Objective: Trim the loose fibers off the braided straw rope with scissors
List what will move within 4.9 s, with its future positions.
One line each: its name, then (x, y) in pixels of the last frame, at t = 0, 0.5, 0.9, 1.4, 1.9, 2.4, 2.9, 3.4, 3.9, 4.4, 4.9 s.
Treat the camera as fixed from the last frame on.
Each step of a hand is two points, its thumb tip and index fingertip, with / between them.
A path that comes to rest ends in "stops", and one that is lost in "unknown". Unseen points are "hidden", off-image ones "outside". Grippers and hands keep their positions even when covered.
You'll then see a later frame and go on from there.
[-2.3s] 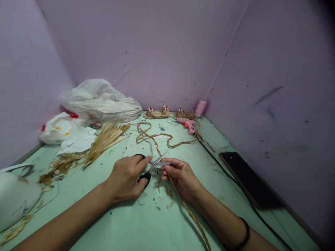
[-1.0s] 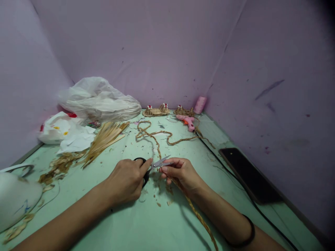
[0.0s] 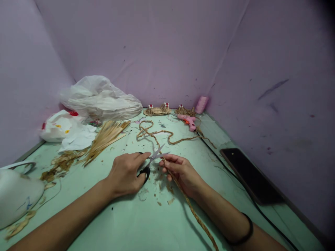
black-handled scissors: (152, 158) (153, 163) (154, 163) (145, 148) (152, 159) (153, 162) (151, 159) (146, 150) (148, 156) (151, 158) (150, 160)
left hand: (143, 170)/(151, 155) (142, 174)/(153, 157) (141, 173)/(155, 162) (140, 162)/(145, 151) (144, 172)/(151, 154) (143, 173)/(153, 155) (140, 169)/(153, 158) (141, 163)/(147, 151) (142, 169)/(149, 152) (143, 171)/(151, 153) (139, 169)/(152, 155)
right hand: (164, 166)/(162, 157) (162, 165)/(162, 165) (164, 164)/(165, 164) (167, 158)/(166, 162) (165, 160)/(162, 156) (164, 163)/(163, 162) (164, 161)/(162, 162) (169, 164)/(166, 163) (167, 156)/(164, 159) (166, 158)/(162, 158) (165, 161)/(158, 159)

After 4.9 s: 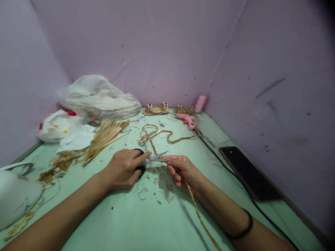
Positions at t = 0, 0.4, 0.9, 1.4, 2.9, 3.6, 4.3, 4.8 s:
black-handled scissors: (150, 160) (148, 161) (148, 162) (141, 149) (146, 157) (143, 150) (149, 160) (149, 159)
braided straw rope: (162, 159) (161, 160) (160, 161) (162, 158) (166, 155) (167, 155) stops
left hand: (138, 168)/(151, 154) (136, 167)/(150, 155) (136, 169)/(150, 156) (134, 162)/(144, 149) (135, 165)/(148, 153) (133, 162)/(145, 149) (138, 169)/(148, 154) (138, 168)/(148, 155)
right hand: (165, 160)/(157, 158) (164, 162)/(158, 160) (162, 163)/(155, 160) (163, 162)/(159, 161) (166, 158)/(165, 154) stops

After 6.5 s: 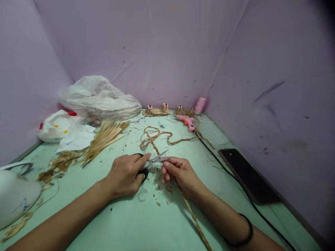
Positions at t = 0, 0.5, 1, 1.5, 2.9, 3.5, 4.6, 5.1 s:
black-handled scissors: (151, 161) (151, 163) (137, 146) (142, 138) (146, 138) (153, 160) (142, 146) (149, 152)
braided straw rope: (161, 161) (161, 162) (161, 162) (154, 165) (159, 158) (163, 157) (166, 156) (167, 152)
left hand: (140, 172)/(151, 155) (138, 173)/(151, 156) (140, 158)/(140, 146) (151, 143)/(147, 136) (153, 147)/(149, 142) (143, 172)/(152, 155) (142, 158)/(145, 146) (142, 164)/(149, 150)
right hand: (162, 163)/(162, 169) (161, 164)/(164, 175) (162, 163)/(159, 161) (157, 171)/(153, 170) (158, 162)/(158, 160) (163, 163)/(162, 157) (166, 160)/(166, 155) (168, 155)/(163, 153)

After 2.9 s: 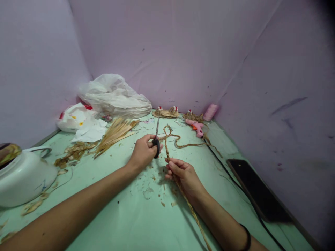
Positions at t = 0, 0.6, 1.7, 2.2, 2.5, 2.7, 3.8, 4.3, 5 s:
black-handled scissors: (157, 137) (161, 160) (152, 145) (158, 152) (162, 159) (162, 159) (159, 156) (158, 155) (157, 159)
braided straw rope: (169, 159) (173, 158) (176, 157) (176, 154) (174, 157) (171, 158) (173, 158) (172, 158) (169, 161)
left hand: (163, 147)/(158, 142) (151, 170)/(160, 155) (151, 156)/(154, 146) (150, 162)/(158, 149) (152, 168)/(162, 152) (151, 168)/(162, 151) (149, 165)/(162, 155) (148, 164)/(161, 147) (143, 165)/(160, 153)
right hand: (168, 163)/(166, 161) (173, 164)/(171, 158) (176, 161)/(176, 157) (177, 157)/(172, 154) (174, 160)/(170, 156) (171, 162)/(168, 158) (174, 161)/(171, 160) (173, 162)/(168, 154) (171, 165)/(166, 163)

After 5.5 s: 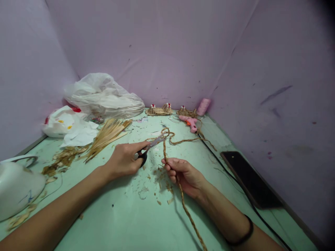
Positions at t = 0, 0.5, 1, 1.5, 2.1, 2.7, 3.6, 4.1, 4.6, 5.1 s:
black-handled scissors: (148, 147) (148, 152) (149, 149) (153, 157) (152, 158) (151, 154) (134, 131) (147, 139) (146, 139) (142, 137)
braided straw rope: (166, 160) (169, 156) (174, 155) (175, 155) (175, 155) (175, 155) (151, 164) (158, 162) stops
left hand: (140, 157)/(151, 143) (143, 162)/(149, 150) (141, 160)/(148, 150) (142, 166)/(152, 152) (142, 165)/(152, 153) (141, 162)/(151, 153) (138, 133)/(140, 128) (156, 148)/(152, 139) (156, 149)/(151, 139) (152, 146)/(147, 137)
right hand: (168, 162)/(164, 162) (170, 157)/(170, 156) (171, 158)/(174, 153) (172, 157)/(174, 153) (172, 157)/(174, 154) (172, 157)/(174, 154) (155, 176)/(157, 174) (156, 173)/(158, 166) (160, 166)/(154, 168) (162, 178)/(154, 163)

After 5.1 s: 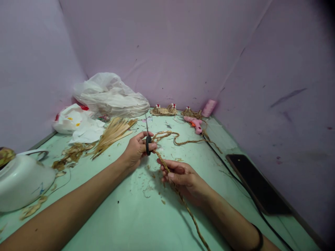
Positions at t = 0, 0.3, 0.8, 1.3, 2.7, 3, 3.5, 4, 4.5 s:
black-handled scissors: (148, 137) (148, 137) (151, 138) (162, 157) (153, 143) (159, 155) (159, 158) (158, 156) (155, 150)
braided straw rope: (162, 162) (161, 162) (162, 161) (177, 154) (175, 154) (176, 156) (176, 155) (176, 156) (183, 153)
left hand: (158, 146)/(152, 136) (158, 145)/(152, 136) (162, 148)/(156, 138) (153, 168)/(162, 155) (150, 154)/(155, 147) (150, 164)/(161, 150) (148, 165)/(161, 150) (147, 162)/(161, 151) (147, 159)/(158, 147)
right hand: (168, 177)/(160, 162) (166, 178)/(158, 165) (164, 169)/(160, 167) (175, 158)/(174, 155) (174, 157)/(173, 155) (174, 156)/(172, 156) (175, 156)/(170, 157) (175, 156)/(171, 155) (181, 163)/(175, 150)

